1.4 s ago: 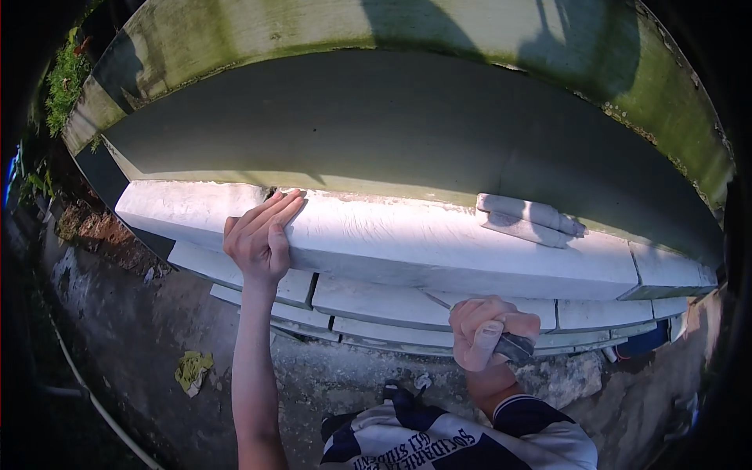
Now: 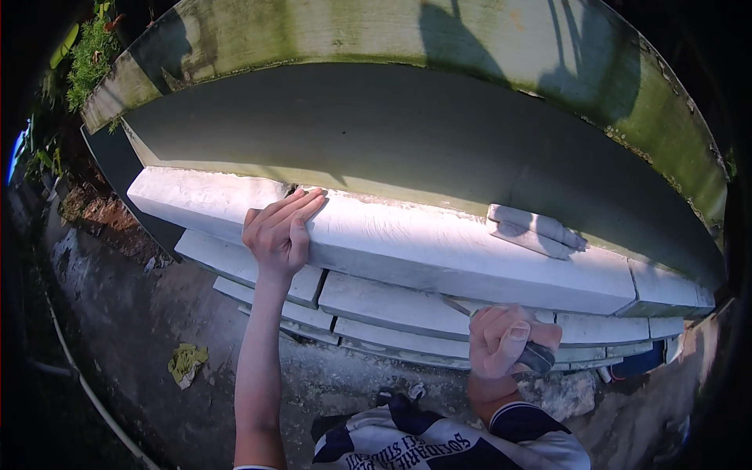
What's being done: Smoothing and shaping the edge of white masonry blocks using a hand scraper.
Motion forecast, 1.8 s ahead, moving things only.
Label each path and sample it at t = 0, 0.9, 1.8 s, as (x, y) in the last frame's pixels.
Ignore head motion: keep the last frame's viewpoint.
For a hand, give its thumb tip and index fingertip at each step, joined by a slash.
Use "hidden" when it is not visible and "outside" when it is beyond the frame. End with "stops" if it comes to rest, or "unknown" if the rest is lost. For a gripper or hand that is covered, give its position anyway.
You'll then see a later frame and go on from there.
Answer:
hand scraper with gray handle: (521, 347) (534, 364) (419, 408)
left hand: (297, 213)/(322, 200) (299, 215)/(325, 201) (406, 296)/(411, 264)
right hand: (506, 327)/(515, 326) (529, 343)/(534, 344) (395, 400)/(400, 408)

